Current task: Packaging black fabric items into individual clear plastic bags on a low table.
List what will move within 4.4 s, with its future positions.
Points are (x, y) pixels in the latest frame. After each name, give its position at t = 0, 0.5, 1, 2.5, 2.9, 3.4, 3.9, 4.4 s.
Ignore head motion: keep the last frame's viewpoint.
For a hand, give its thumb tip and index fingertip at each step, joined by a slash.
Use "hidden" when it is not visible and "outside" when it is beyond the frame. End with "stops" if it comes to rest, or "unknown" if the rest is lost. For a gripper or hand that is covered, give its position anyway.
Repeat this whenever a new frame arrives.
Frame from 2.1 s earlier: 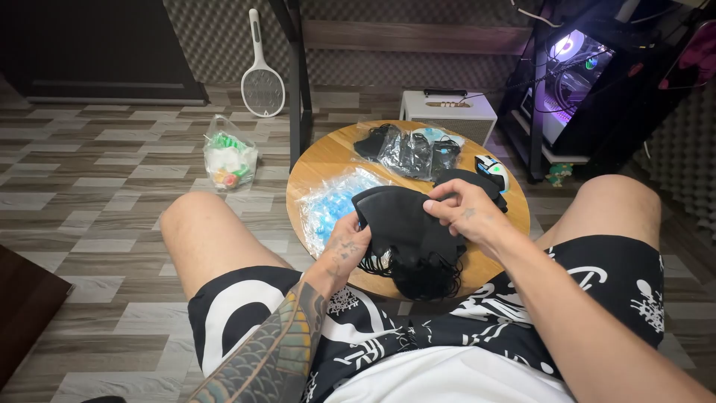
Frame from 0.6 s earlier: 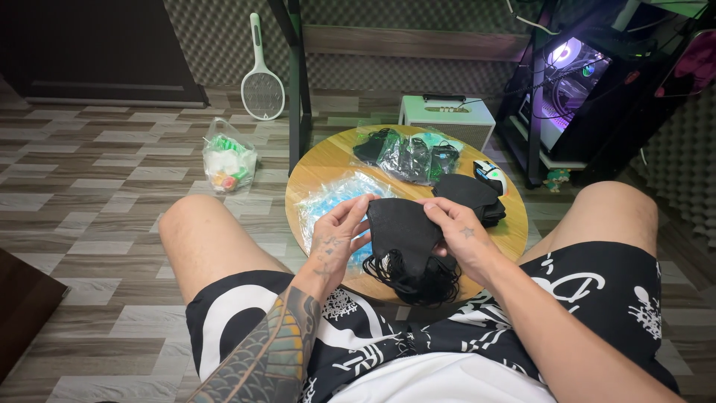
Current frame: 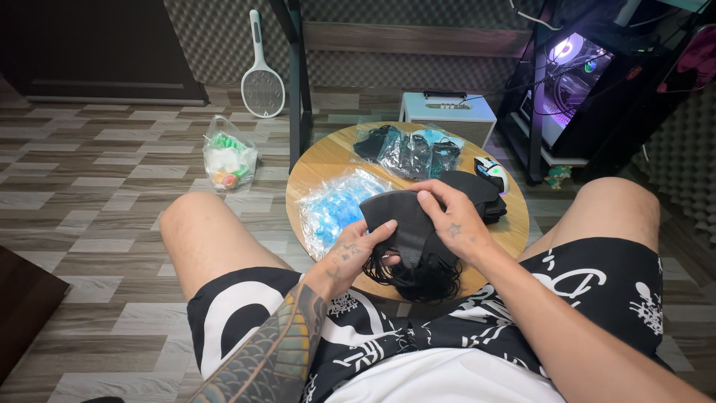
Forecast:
stack of black face masks: (397, 222) (384, 218) (377, 218) (371, 217) (366, 211) (386, 225) (398, 222) (410, 225)
black fabric face mask: hidden (431, 238) (431, 238) (452, 201) (414, 239) (400, 218) hidden hidden
left hand: (397, 221)/(399, 229) (376, 215)/(376, 221) (371, 218)/(372, 223) (367, 217)/(367, 224) (363, 215)/(360, 222) (396, 217)/(396, 226) (384, 201)/(385, 202) (373, 192)/(372, 186)
right hand: (421, 191)/(408, 187) (442, 225)/(447, 217) (448, 238)/(460, 217) (474, 202)/(472, 200) (441, 224)/(429, 227) (427, 208)/(435, 204) (428, 205)/(425, 212) (434, 200)/(424, 204)

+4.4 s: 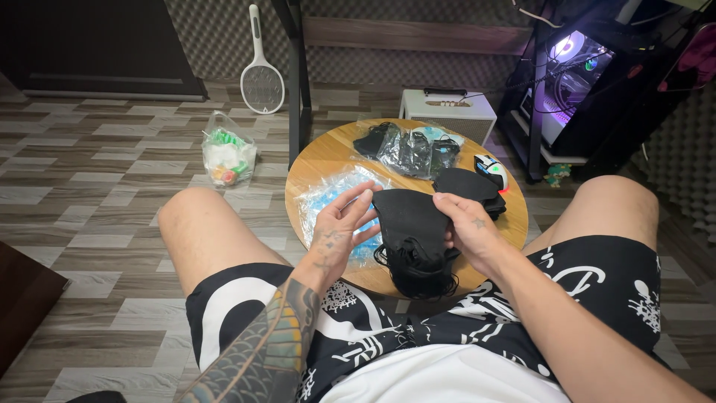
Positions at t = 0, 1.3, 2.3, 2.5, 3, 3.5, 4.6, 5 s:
stack of black face masks: (411, 223) (372, 213) (365, 212) (359, 205) (385, 223) (395, 219) (375, 219) (374, 220)
black fabric face mask: hidden (427, 232) (450, 206) (412, 227) (400, 214) hidden hidden hidden
left hand: (374, 189)/(372, 183) (370, 215)/(366, 219) (364, 214)/(359, 217) (371, 212)/(365, 216) (400, 215)/(394, 219) (405, 214)/(398, 219) (373, 218)/(368, 227) (375, 221)/(370, 228)
right hand: (434, 198)/(424, 202) (448, 239)/(459, 221) (473, 198)/(478, 192) (440, 207)/(434, 204) (424, 202)/(430, 193) (422, 206)/(426, 199) (442, 240)/(456, 225) (454, 230)/(458, 227)

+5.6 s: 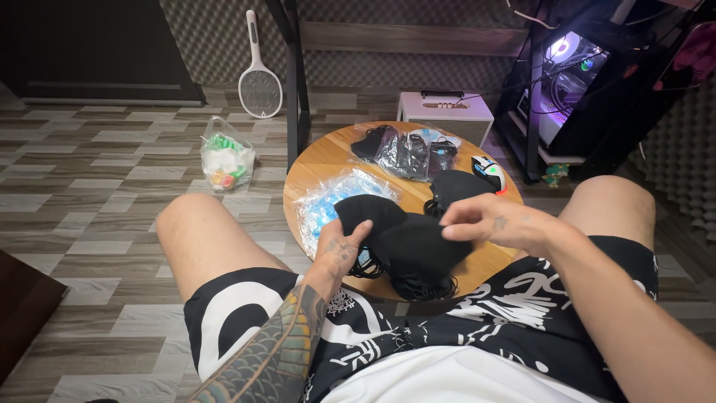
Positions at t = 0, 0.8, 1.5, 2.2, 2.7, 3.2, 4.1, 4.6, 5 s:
stack of black face masks: (367, 217) (396, 234) (376, 216) (366, 216) (361, 217) (374, 226) (388, 215) (450, 205) (450, 206)
black fabric face mask: (421, 244) (410, 232) hidden hidden hidden hidden hidden hidden hidden
black fabric face mask: hidden hidden (423, 240) (423, 240) (435, 211) (396, 220) hidden hidden hidden
left hand: (373, 218)/(365, 223) (379, 190)/(392, 215) (379, 213)/(369, 217) (368, 213)/(357, 217) (362, 213)/(351, 217) (389, 223)/(380, 222) (384, 209)/(379, 211) (330, 230)/(321, 226) (341, 251)/(308, 244)
right hand: (440, 232)/(439, 237) (426, 219)/(429, 207) (436, 208)/(437, 208) (445, 249)/(458, 233) (460, 204)/(464, 199) (417, 206)/(418, 204) (403, 212)/(404, 212) (445, 192)/(455, 198) (453, 204)/(459, 207)

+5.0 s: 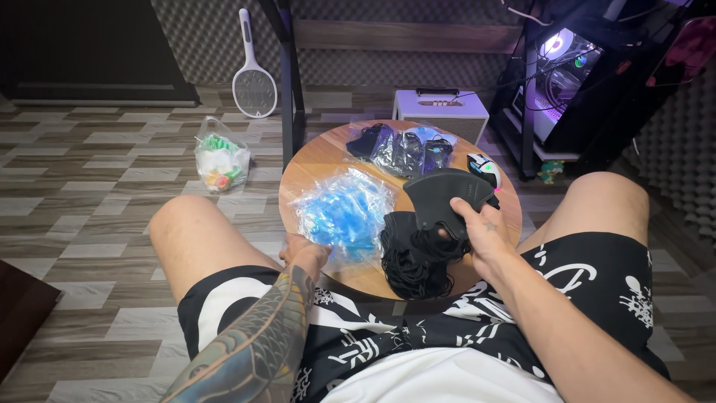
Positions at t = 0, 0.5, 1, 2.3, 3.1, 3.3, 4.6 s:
stack of black face masks: (445, 203) (443, 204) (423, 219) (430, 237) (467, 165) (468, 176) (431, 204)
clear plastic bag: (342, 213) (344, 218) (352, 208) (394, 170) (400, 216) (411, 216) (433, 205)
left hand: (337, 249)/(304, 243) (318, 226)/(305, 226) (346, 192)/(324, 188) (377, 177)/(366, 174) (410, 194)/(413, 176) (416, 199)/(424, 182) (445, 209)/(421, 188)
right hand: (448, 200)/(454, 203) (447, 203)/(454, 207) (428, 208)/(416, 221) (435, 235)/(438, 230) (476, 164)/(468, 148) (474, 174)/(465, 176) (454, 198)/(452, 188)

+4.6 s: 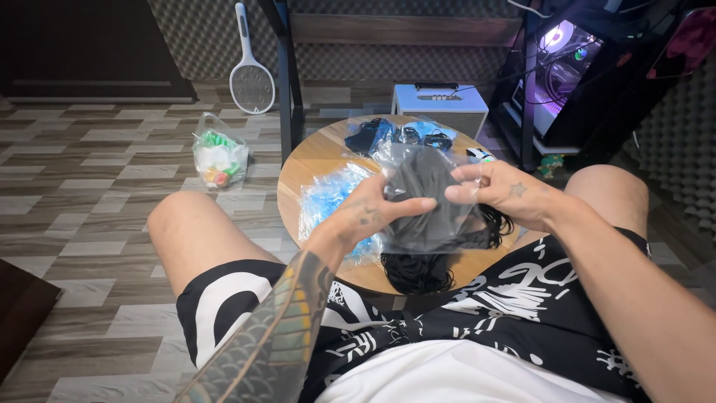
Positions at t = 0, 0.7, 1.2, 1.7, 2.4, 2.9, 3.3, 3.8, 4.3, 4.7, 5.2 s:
stack of black face masks: (431, 198) (436, 202) (438, 163) (504, 161) hidden hidden hidden hidden hidden hidden hidden
clear plastic bag: (432, 198) (439, 199) (440, 158) (498, 156) hidden hidden hidden hidden hidden hidden hidden
left hand: (444, 203)/(421, 182) (452, 194)/(436, 184) (426, 155)/(417, 145) (468, 176)/(458, 184) (380, 218)/(374, 215) (369, 233)/(369, 228) (369, 237)/(369, 233) (368, 236)/(367, 232) (366, 226)/(369, 229) stops
right hand: (454, 191)/(451, 181) (455, 201)/(453, 200) (532, 184)/(513, 192) (548, 185)/(538, 182) (656, 124)/(671, 122) (680, 214)/(694, 205) outside unknown

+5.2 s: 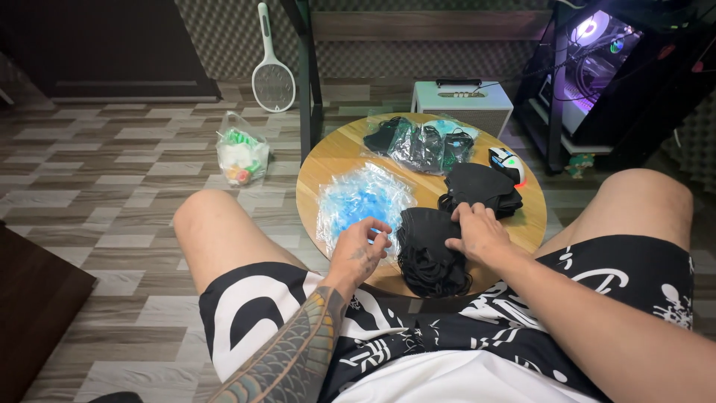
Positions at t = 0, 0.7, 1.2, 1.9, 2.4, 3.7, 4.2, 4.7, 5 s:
black fabric face mask: (431, 234) (439, 230) (415, 233) (388, 225) (391, 225) (404, 226) (398, 230) (378, 223) (377, 224)
black fabric face mask: hidden hidden hidden (437, 237) (444, 233) (415, 225) (406, 230) (384, 225) (384, 225)
left hand: (383, 237)/(390, 234) (384, 237)/(390, 233) (417, 227)/(411, 228) (386, 219)/(378, 216) (386, 221)/(377, 214) (405, 221)/(407, 218) (407, 223)/(404, 227) (382, 217)/(374, 222) (381, 218)/(375, 223)
right hand: (449, 245)/(456, 219) (470, 223)/(467, 212) (427, 213)/(417, 213) (448, 241)/(460, 222) (463, 239)/(468, 232) (432, 207)/(429, 207) (431, 205)/(428, 208) (452, 248)/(466, 227) (460, 243)/(468, 235)

